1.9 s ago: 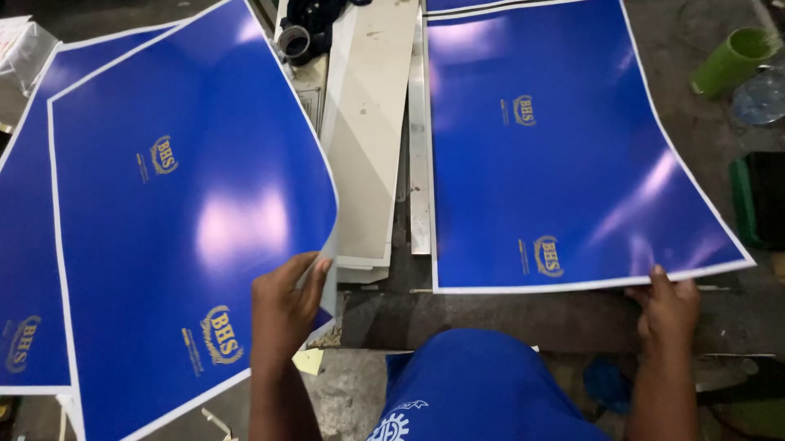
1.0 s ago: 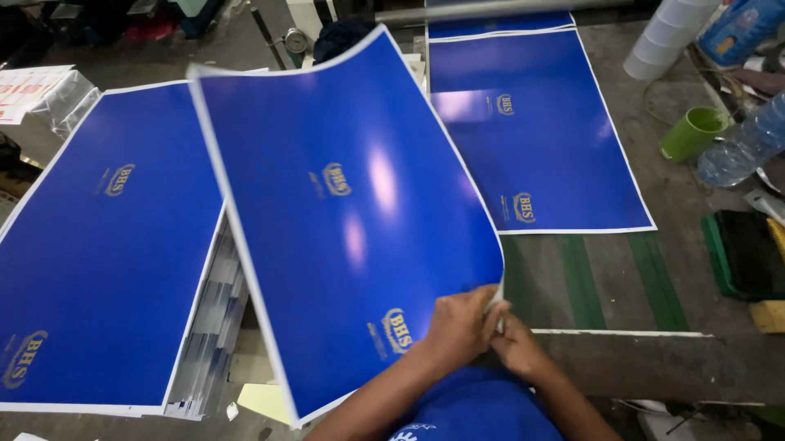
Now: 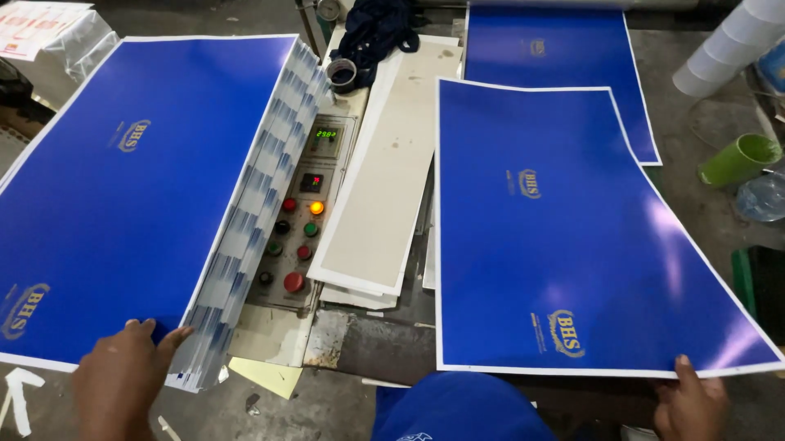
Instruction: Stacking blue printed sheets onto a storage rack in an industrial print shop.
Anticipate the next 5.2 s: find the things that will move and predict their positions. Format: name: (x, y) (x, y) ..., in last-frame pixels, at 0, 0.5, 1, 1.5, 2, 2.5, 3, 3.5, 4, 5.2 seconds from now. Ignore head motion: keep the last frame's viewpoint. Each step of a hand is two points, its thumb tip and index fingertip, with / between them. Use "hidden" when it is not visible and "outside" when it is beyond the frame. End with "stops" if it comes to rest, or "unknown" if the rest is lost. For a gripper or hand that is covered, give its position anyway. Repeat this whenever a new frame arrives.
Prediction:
blue BHS printed sheet: (570, 227) (594, 236) (606, 224) (605, 187) (566, 59) stops
blue BHS printed sheet: (123, 190) (106, 160) (257, 200) (273, 203) (305, 210) (397, 205) (501, 218) (573, 227) (590, 229) (580, 131)
blue BHS printed sheet: hidden (123, 207) (123, 207) (123, 207) (123, 207) (123, 207) (123, 207) (124, 184) (133, 156) (309, 210)
left hand: (177, 320)/(142, 327) (175, 367)/(160, 371) (326, 263)/(323, 261) (338, 266)/(337, 258) (397, 281)/(397, 265) (516, 296)/(510, 273) (247, 282)/(218, 273) (174, 326)/(138, 347) (53, 304)/(43, 320) (470, 276)/(465, 265)
right hand: (683, 360)/(687, 351) (697, 385)/(708, 374) (684, 382)/(695, 374) (652, 299)/(654, 295) (574, 307)/(574, 294) (501, 320)/(493, 313) (605, 327)/(602, 325) (694, 365)/(692, 353) (697, 382)/(696, 376) (486, 328)/(488, 297)

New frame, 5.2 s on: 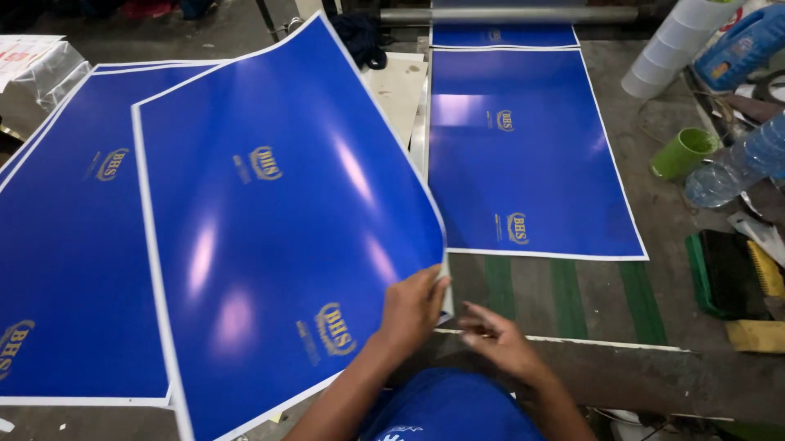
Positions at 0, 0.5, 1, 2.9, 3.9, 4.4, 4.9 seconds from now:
blue BHS printed sheet: (282, 227) (378, 221) (482, 209) (483, 94) stops
blue BHS printed sheet: (80, 239) (80, 239) (80, 239) (119, 170) (422, 222) (514, 218) (557, 223)
blue BHS printed sheet: hidden hidden hidden (183, 217) (183, 217) (99, 222) (113, 187)
left hand: (446, 280)/(440, 270) (444, 312)/(438, 284) (191, 337)/(135, 328) (158, 317)/(149, 317) (357, 293)/(343, 268) (188, 371)/(140, 381) (151, 391)/(141, 391)
right hand: (469, 332)/(468, 302) (521, 311)/(518, 314) (618, 325)/(620, 314) (593, 306)/(597, 296) (534, 313)/(533, 310) (630, 332)/(637, 320) (669, 364)/(670, 361)

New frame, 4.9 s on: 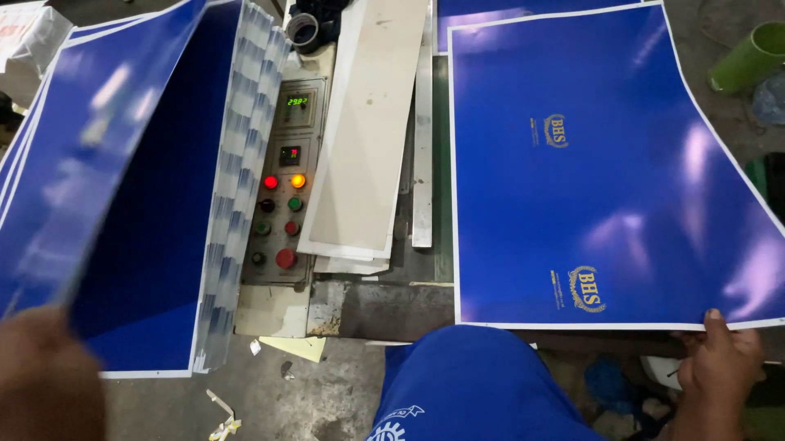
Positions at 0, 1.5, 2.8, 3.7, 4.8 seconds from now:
blue BHS printed sheet: (595, 172) (580, 50) (580, 50) (580, 50) hidden
blue BHS printed sheet: (86, 165) (254, 212) (496, 162) (604, 176) (580, 49)
blue BHS printed sheet: (153, 245) (153, 245) (153, 245) hidden (131, 164)
left hand: (161, 377)/(154, 375) (426, 274)/(423, 260) (210, 314)/(163, 315) unknown
right hand: (710, 316)/(712, 313) (515, 269)/(512, 247) (634, 279)/(639, 272) (701, 330)/(707, 325) (620, 249)/(619, 239)

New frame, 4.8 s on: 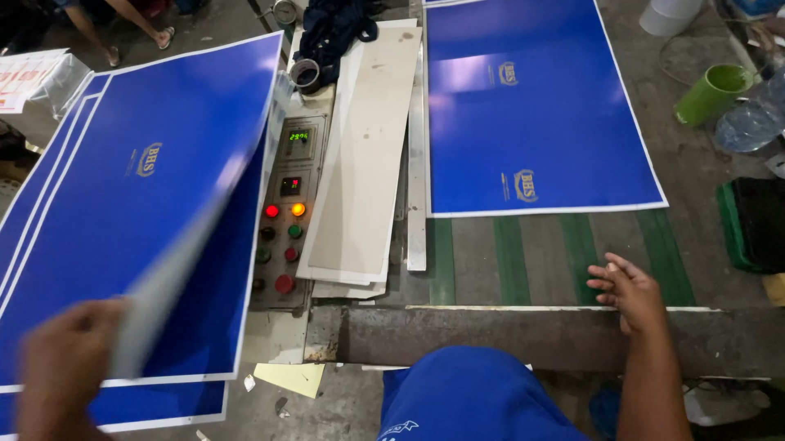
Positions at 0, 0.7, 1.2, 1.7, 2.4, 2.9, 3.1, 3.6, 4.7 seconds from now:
blue BHS printed sheet: (141, 196) (279, 222) (447, 171) (563, 183) (538, 156) (497, 49) stops
blue BHS printed sheet: (208, 312) (208, 312) (208, 312) (260, 219) (223, 184) (355, 166) (419, 181) (471, 192) (570, 176)
blue BHS printed sheet: (159, 402) (159, 402) (159, 402) (159, 402) (159, 402) (159, 402) (159, 402) (159, 402) (133, 215)
left hand: (124, 307)/(130, 324) (445, 246)/(441, 242) (430, 289)/(421, 267) (404, 307)/(396, 276) (328, 256)/(322, 251) (438, 274)/(437, 260) (477, 289)/(478, 276) (412, 288)/(407, 273) (142, 348)/(114, 360)
right hand: (609, 263)/(608, 254) (434, 314)/(427, 288) (583, 270)/(583, 260) (688, 315)/(690, 306) (617, 285)/(620, 276) (584, 258)/(587, 245) (530, 292)/(527, 269) (568, 296)/(570, 284) (660, 317)/(673, 303)

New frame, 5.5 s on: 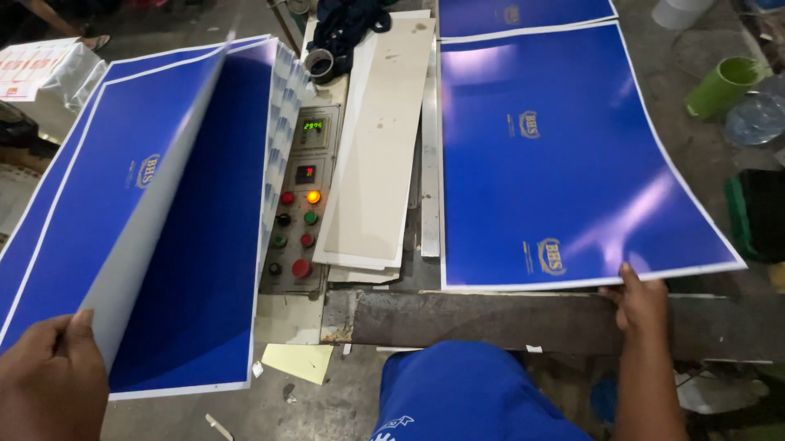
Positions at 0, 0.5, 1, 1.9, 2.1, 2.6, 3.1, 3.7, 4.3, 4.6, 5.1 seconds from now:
blue BHS printed sheet: (564, 159) (520, 2) (520, 2) (520, 2) (520, 2) (520, 2) (520, 2) (520, 2) hidden hidden hidden
blue BHS printed sheet: (116, 202) (124, 235) (180, 219) (409, 172) (478, 185) (558, 171) (567, 169) (556, 115) (556, 16) stops
blue BHS printed sheet: (202, 257) (202, 257) (202, 257) (202, 257) (202, 257) (137, 212) (145, 194) (121, 155) (278, 184) (357, 173) (507, 165)
blue BHS printed sheet: hidden hidden hidden hidden hidden hidden (104, 231) (104, 231) (104, 231) (104, 231) (114, 209)
left hand: (81, 320)/(74, 332) (235, 278)/(231, 276) (364, 251)/(362, 238) (459, 307)/(459, 282) (343, 288)/(338, 271) (225, 419)/(184, 419) (179, 360)/(157, 378) (152, 265)/(154, 272) (476, 223)/(465, 221) (502, 268)/(486, 238) (311, 319)/(269, 262)
right hand: (625, 265)/(628, 255) (558, 280)/(560, 264) (480, 289)/(474, 264) (565, 270)/(565, 265) (609, 276)/(610, 269) (676, 299)/(679, 287) (660, 292)/(665, 282) (630, 223)/(619, 220) (459, 286)/(450, 252) (502, 261)/(495, 271) (638, 271)/(638, 257)

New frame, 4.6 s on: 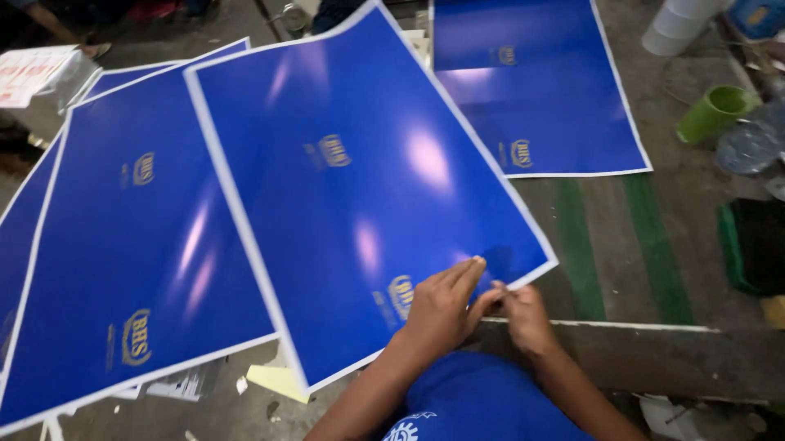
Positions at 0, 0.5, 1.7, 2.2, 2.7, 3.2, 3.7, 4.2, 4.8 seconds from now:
blue BHS printed sheet: (362, 196) (502, 195) (577, 193) (562, 154) (563, 86) stops
blue BHS printed sheet: (135, 233) (141, 221) (182, 205) (163, 203) (213, 189) (361, 208) (475, 201) (570, 197) (570, 193)
blue BHS printed sheet: hidden hidden hidden (246, 270) (246, 270) (246, 270) (185, 230) (193, 213) (222, 194)
left hand: (496, 294)/(482, 264) (306, 336)/(269, 276) (215, 305)/(210, 299) (175, 290)/(170, 309) (354, 270)/(348, 266) (476, 315)/(470, 288) (328, 326)/(307, 268) (269, 296)/(269, 278) (286, 274)/(290, 272)
right hand: (496, 287)/(489, 296) (628, 303)/(628, 289) (658, 332)/(658, 327) (633, 278)/(641, 269) (522, 274)/(520, 257) (471, 282)/(461, 287) (598, 295)/(600, 289) (699, 331)/(707, 320) (675, 335)/(682, 325)

